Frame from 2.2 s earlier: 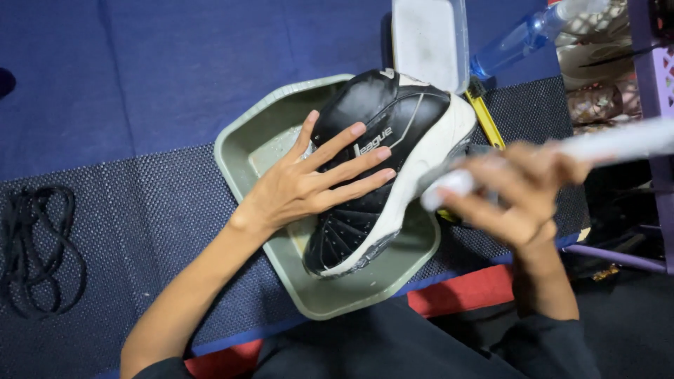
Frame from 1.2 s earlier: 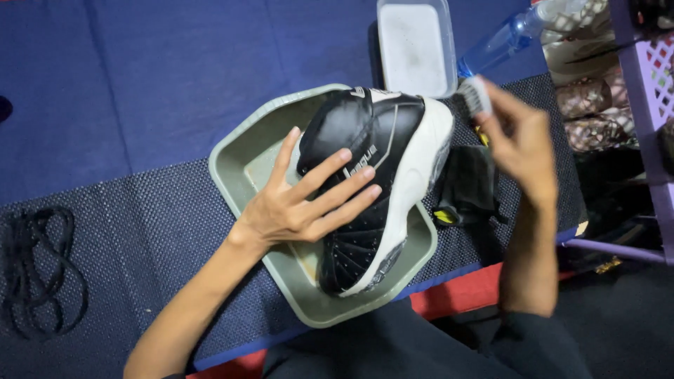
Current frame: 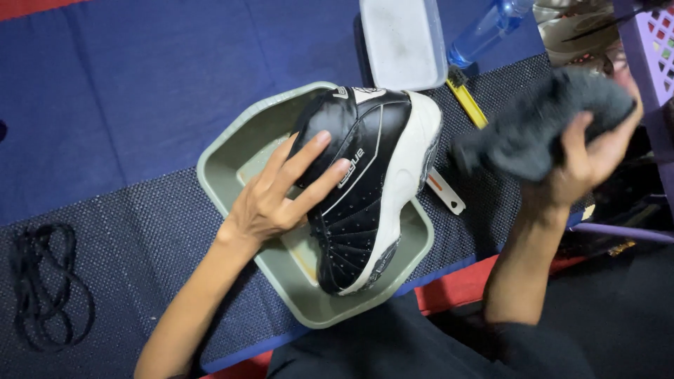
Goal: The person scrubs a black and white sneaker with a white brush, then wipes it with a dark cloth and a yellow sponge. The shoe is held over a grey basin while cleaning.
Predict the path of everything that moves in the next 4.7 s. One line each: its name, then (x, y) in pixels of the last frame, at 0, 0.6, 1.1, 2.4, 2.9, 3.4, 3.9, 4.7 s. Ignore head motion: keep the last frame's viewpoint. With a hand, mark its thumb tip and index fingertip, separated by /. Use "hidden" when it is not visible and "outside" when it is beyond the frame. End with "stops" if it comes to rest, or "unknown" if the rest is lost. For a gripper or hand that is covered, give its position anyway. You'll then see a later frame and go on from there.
black and white sneaker: (364, 187) (354, 199) (363, 198) (342, 207) (342, 209) (351, 205) (341, 197) (298, 200)
dark grey and yellow cloth: (542, 126) (377, 130) (464, 99) (405, 153) (381, 234) (406, 230) (389, 209) (357, 241)
left hand: (305, 181)/(343, 165) (323, 171)/(336, 163) (329, 169)/(340, 164) (331, 178)/(339, 171) (327, 181)/(338, 173) (316, 182)/(334, 173) (318, 171)/(322, 177) (274, 168)/(283, 159)
right hand: (574, 111)/(611, 84) (449, 146)/(427, 109) (532, 113)/(530, 81) (401, 239)/(380, 213) (380, 305)/(375, 287) (393, 298)/(372, 260) (403, 279)/(396, 225) (376, 305)/(350, 253)

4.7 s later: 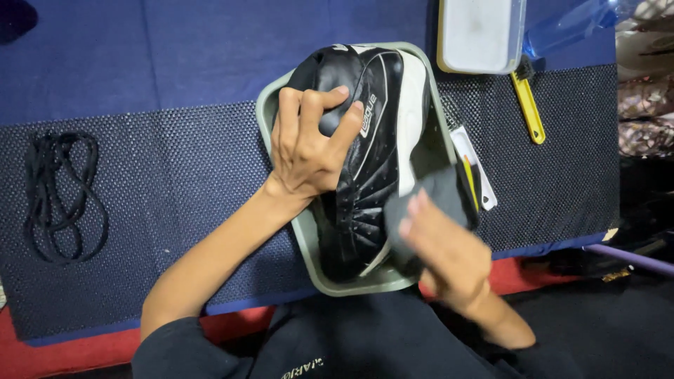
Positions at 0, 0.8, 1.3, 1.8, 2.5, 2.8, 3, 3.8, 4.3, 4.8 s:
black and white sneaker: (363, 158) (356, 160) (350, 169) (347, 169) (355, 168) (351, 172) (347, 177) (385, 158) (408, 170) (408, 170)
dark grey and yellow cloth: (432, 211) (393, 276) (388, 275) (391, 285) (448, 228) (449, 225) (453, 199) (531, 151) (493, 163) (515, 155)
left hand: (351, 117)/(355, 111) (335, 104)/(345, 110) (329, 106)/(341, 114) (335, 108)/(341, 111) (342, 106)/(344, 112) (339, 107)/(344, 115) (340, 118)/(342, 118) (353, 131)/(380, 123) (444, 212)/(532, 109) (481, 86)/(492, 104)
right hand: (423, 280)/(398, 224) (383, 329)/(370, 318) (364, 331)/(357, 326) (386, 323)/(370, 325) (416, 281)/(407, 277) (409, 281)/(393, 276) (452, 245)/(442, 223) (569, 140)/(601, 119) (541, 139)/(535, 147) (562, 216)/(556, 180)

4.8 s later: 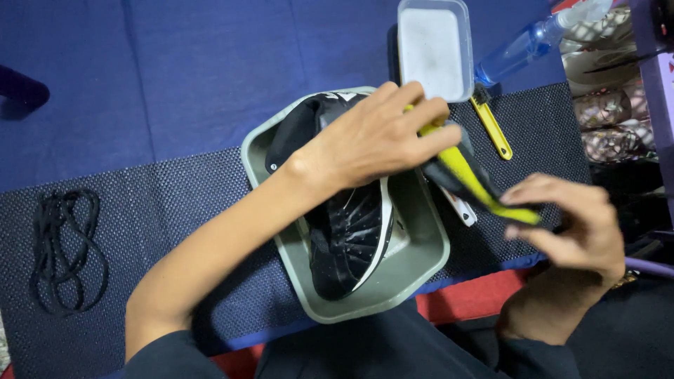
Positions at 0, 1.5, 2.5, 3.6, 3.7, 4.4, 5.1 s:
black and white sneaker: (342, 198) (342, 198) (342, 198) (339, 192) (337, 193) (314, 175) (316, 215)
dark grey and yellow cloth: (465, 174) (498, 164) (519, 156) (408, 171) (412, 201) (355, 204) (321, 166)
left hand: (422, 119)/(432, 133) (489, 190)/(478, 120) (311, 162)/(374, 124) (337, 127)/(327, 113) (337, 125)/(324, 113) (319, 123)/(306, 77) (291, 95)/(258, 44)
right hand: (520, 224)/(510, 192) (525, 185)/(548, 184) (543, 160)/(568, 153) (394, 201)/(373, 186) (411, 229)/(384, 213) (371, 257)/(332, 227) (320, 220)/(288, 196)

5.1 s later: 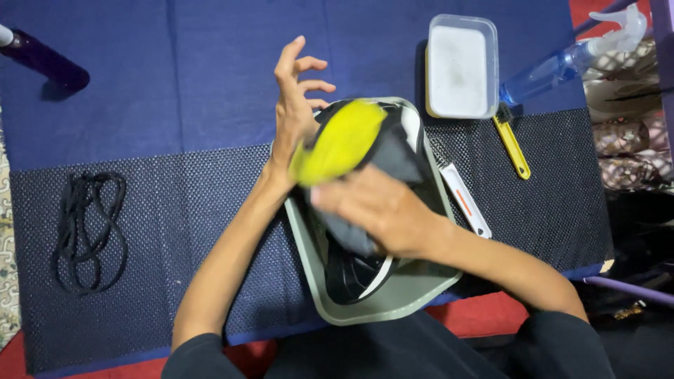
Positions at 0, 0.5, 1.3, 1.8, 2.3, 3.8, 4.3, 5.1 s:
black and white sneaker: (358, 211) (360, 199) (360, 178) (367, 193) (359, 196) (363, 189) (363, 187) (361, 198)
dark grey and yellow cloth: (356, 166) (383, 108) (390, 231) (395, 288) (422, 224) (375, 243) (361, 242) (427, 205)
left hand: (330, 96)/(304, 45) (349, 110)/(326, 63) (368, 143)/(370, 133) (362, 136)/(366, 132) stops
right hand: (351, 218)/(321, 193) (403, 180)/(351, 109) (414, 272)/(380, 244) (414, 327)/(371, 303) (419, 268)/(385, 229) (388, 285)/(359, 270) (365, 300)/(338, 285) (416, 260)/(393, 205)

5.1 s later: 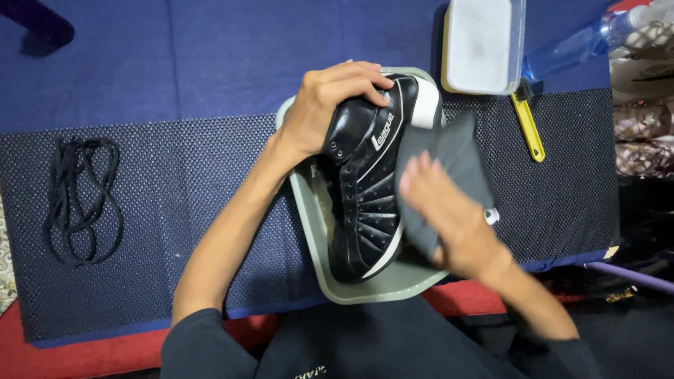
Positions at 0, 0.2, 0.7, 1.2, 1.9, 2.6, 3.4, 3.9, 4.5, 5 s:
black and white sneaker: (374, 174) (374, 172) (366, 173) (366, 148) (357, 165) (373, 175) (392, 167) (405, 168) (407, 173) (397, 175)
dark grey and yellow cloth: (442, 184) (440, 214) (471, 147) (395, 193) (404, 154) (431, 121) (528, 170) (523, 163) (539, 102) (433, 92)
left hand: (374, 104)/(380, 104) (375, 105)/(381, 104) (373, 103)/(377, 102) (374, 102)/(382, 101) (378, 100)/(383, 105) (380, 100)/(386, 99) (399, 85)/(404, 71) (414, 79)/(426, 68) (413, 82)/(421, 35) (386, 64)/(399, 12)
right hand: (428, 242)/(406, 183) (485, 283)/(428, 240) (512, 133)/(519, 135) (419, 256)/(383, 212) (424, 210)/(399, 198) (442, 188)/(426, 122) (581, 165)/(628, 145) (520, 167)/(549, 140) (552, 139)/(538, 149) (448, 128)/(421, 79)

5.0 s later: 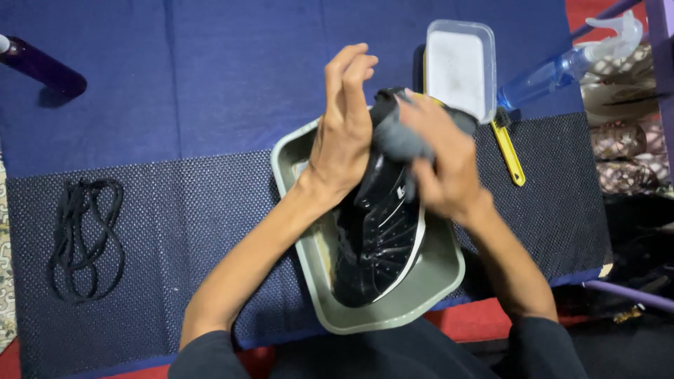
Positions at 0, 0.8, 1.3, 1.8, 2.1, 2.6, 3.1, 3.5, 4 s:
black and white sneaker: (381, 204) (369, 251) (382, 205) (370, 205) (376, 207) (376, 207) (376, 207) (376, 207) (367, 214)
dark grey and yellow cloth: (409, 128) (381, 157) (390, 121) (408, 153) (488, 150) (483, 102) (521, 155) (497, 146) (395, 130)
left hand: (365, 105)/(372, 63) (369, 95)/(347, 50) (373, 93)/(356, 48) (349, 102)/(351, 42) (341, 124)/(395, 72) (463, 96)/(444, 73) (507, 183)/(550, 89) (463, 104)/(488, 67) (368, 142)/(362, 83)
right hand: (425, 159)/(397, 117) (396, 207)/(355, 156) (398, 129)/(377, 100) (442, 174)/(429, 164) (506, 160)/(489, 158) (505, 168)/(499, 133) (524, 159)/(543, 132) (548, 113)/(558, 105) (388, 179)/(351, 142)

